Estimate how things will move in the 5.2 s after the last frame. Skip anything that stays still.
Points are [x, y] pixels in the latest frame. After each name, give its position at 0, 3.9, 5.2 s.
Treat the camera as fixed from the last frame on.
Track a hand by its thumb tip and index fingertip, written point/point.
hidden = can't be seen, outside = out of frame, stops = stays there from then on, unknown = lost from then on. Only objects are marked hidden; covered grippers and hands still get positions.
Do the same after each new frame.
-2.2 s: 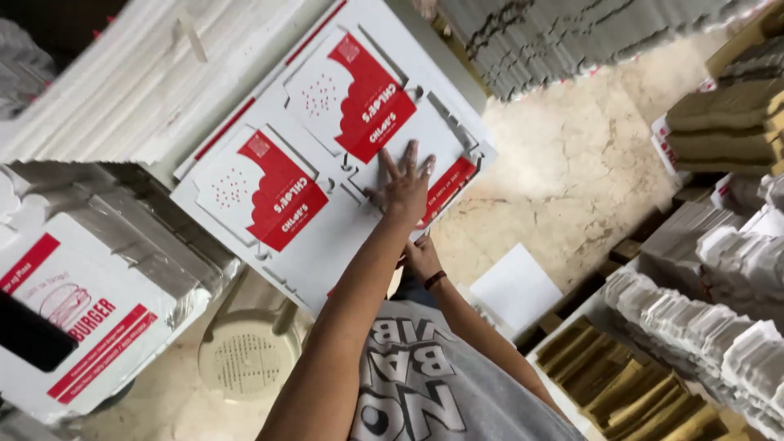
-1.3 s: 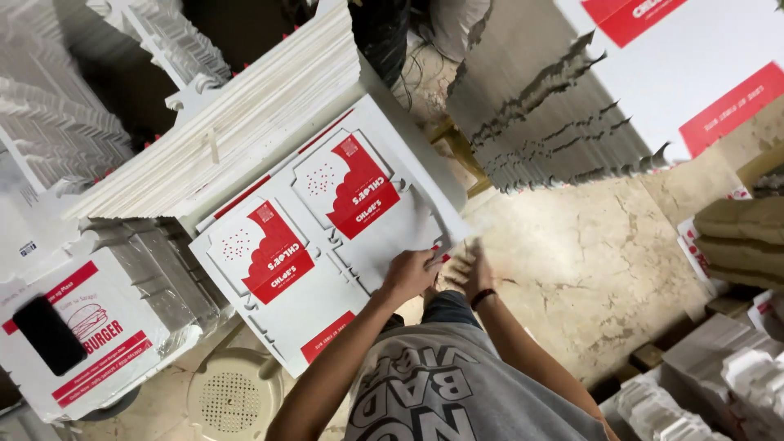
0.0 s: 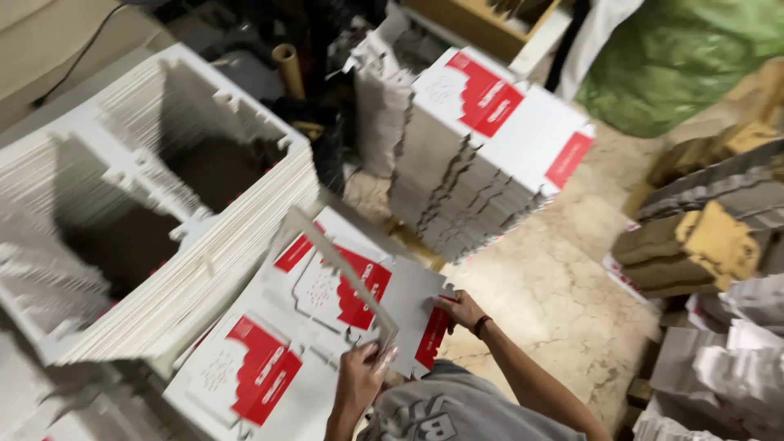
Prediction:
red and white Chloe's die-cut box blanks: [377, 300] [478, 175] [478, 175]
left hand: [396, 351]/[384, 368] outside outside
right hand: [434, 296]/[445, 312] [376, 356]/[373, 317] [392, 385]/[400, 394]

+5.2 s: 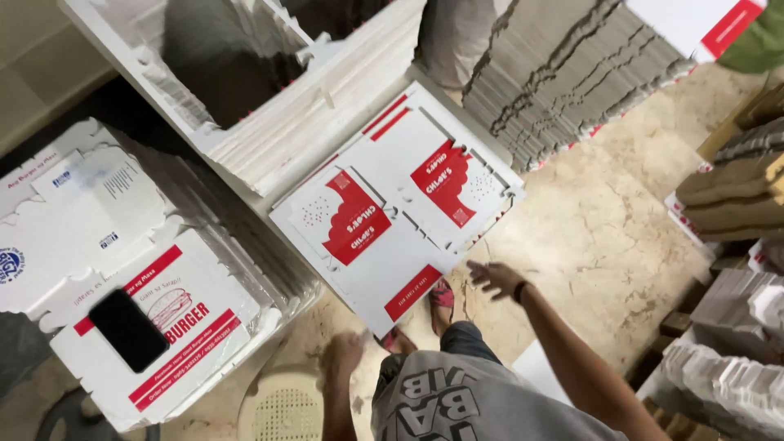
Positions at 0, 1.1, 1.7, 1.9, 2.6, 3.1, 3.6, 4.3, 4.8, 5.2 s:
white cardboard offcut frame: [398, 216] [399, 230] [410, 230] [413, 231] [409, 228] [408, 226] [409, 224] [410, 224] stops
left hand: [368, 331]/[358, 354] [438, 261]/[423, 261] [434, 274]/[406, 242] [427, 272]/[404, 243] [441, 273]/[409, 240] [431, 278]/[408, 239] [405, 299]/[423, 271] [400, 299]/[427, 277] [392, 311]/[406, 308] [387, 308]/[414, 287]
right hand: [471, 262]/[471, 276] [451, 284]/[452, 260] [449, 272]/[459, 272] [447, 273]/[461, 274] [450, 266]/[450, 279] [450, 282]/[456, 290] [428, 289]/[435, 304] [427, 291]/[431, 306] [396, 329]/[404, 341] [389, 347]/[394, 348]

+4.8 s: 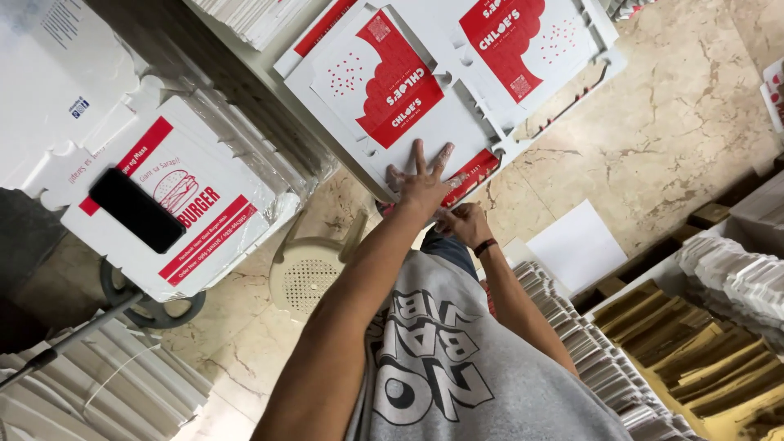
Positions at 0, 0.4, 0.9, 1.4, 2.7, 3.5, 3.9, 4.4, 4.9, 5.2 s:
white cardboard offcut frame: [461, 78] [463, 83] [460, 79] [470, 94] [471, 90] [456, 94] [474, 90] [498, 77] [481, 78] [475, 78]
left hand: [432, 193]/[446, 189] [425, 188]/[459, 165] [428, 188]/[459, 157] [440, 192]/[472, 165] [456, 186]/[464, 143] [600, 92]/[593, 82] [641, 69]/[621, 62] [629, 48]/[618, 43] [630, 68]/[626, 59] [593, 98]/[571, 59]
right hand: [433, 211]/[440, 223] [423, 228]/[426, 228] [414, 213]/[417, 235] [437, 211]/[436, 233] [443, 225]/[445, 240] [616, 70]/[613, 67] [621, 60]/[619, 50] [628, 48]/[620, 38] [637, 33]/[624, 28] [621, 9]/outside

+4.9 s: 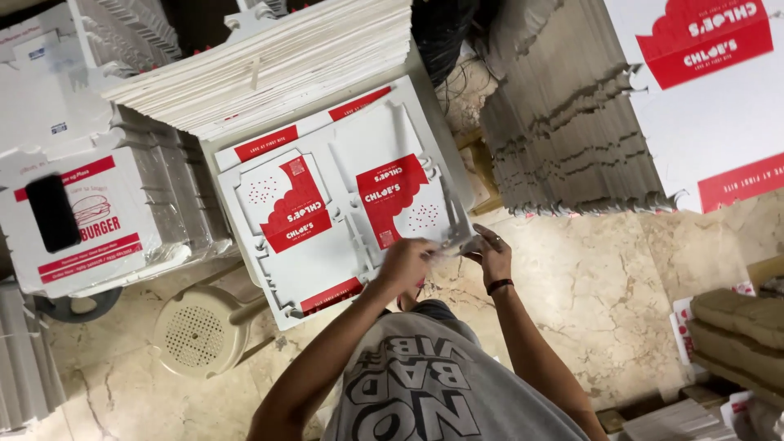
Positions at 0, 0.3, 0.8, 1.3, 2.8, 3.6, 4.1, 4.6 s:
white cardboard offcut frame: [347, 220] [348, 218] [355, 210] [353, 213] outside outside outside outside
left hand: [438, 258]/[440, 250] [422, 269]/[412, 234] [273, 259]/[263, 224] [261, 257]/[269, 236] outside outside outside [246, 242]/[196, 239]
right hand: [481, 235]/[476, 227] [469, 214]/[478, 201] [442, 179]/[437, 161] [447, 174]/[438, 161] outside outside outside [386, 213]/[389, 178]

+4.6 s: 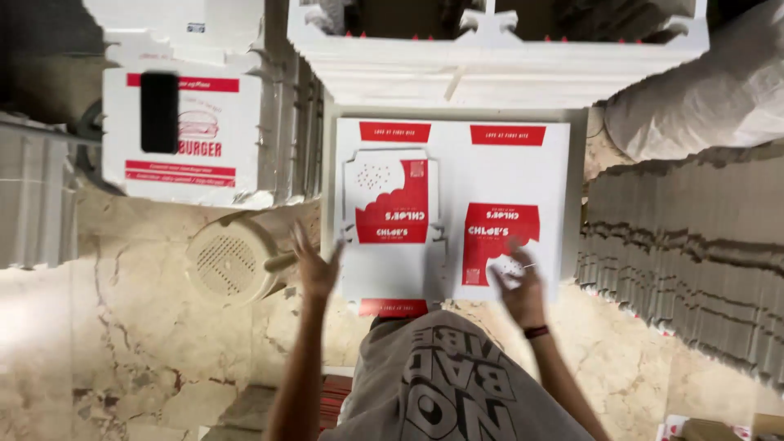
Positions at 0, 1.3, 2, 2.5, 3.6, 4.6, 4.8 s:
red and white Chloe's die-cut box blanks: [392, 240] outside outside outside stops
bunch of printed Chloe's cardboard sheets: [451, 206] [451, 206] [451, 206] [451, 206] [433, 193] [439, 201] [433, 223]
left hand: [341, 233]/[296, 213] outside outside [598, 195]/[589, 165] [364, 246]/[350, 236] [329, 248]/[323, 235] [320, 263]/[313, 246]
right hand: [494, 266]/[514, 232] outside outside unknown

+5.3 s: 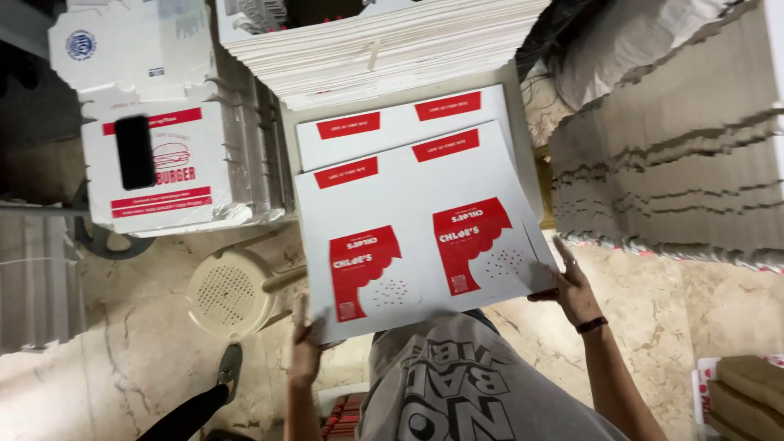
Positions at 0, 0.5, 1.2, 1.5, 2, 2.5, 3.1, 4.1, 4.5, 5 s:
bunch of printed Chloe's cardboard sheets: [419, 223] [396, 165] [407, 189] [408, 206] [402, 200] [400, 195] [399, 209] stops
left hand: [322, 314]/[305, 293] [186, 150]/[221, 166] [302, 279]/[294, 260] [342, 285]/[306, 273] [477, 257]/[496, 213] [476, 252]/[496, 210] [491, 218]/[490, 187] [483, 197]/[466, 159] stops
right hand: [548, 265]/[550, 242] [620, 67]/[602, 81] [542, 255]/[558, 228] [517, 270]/[519, 269] [492, 275]/[500, 287] [501, 264]/[496, 283] [501, 241]/[514, 257] [514, 190]/[504, 214] [495, 193]/[496, 215] [499, 188]/[498, 207]

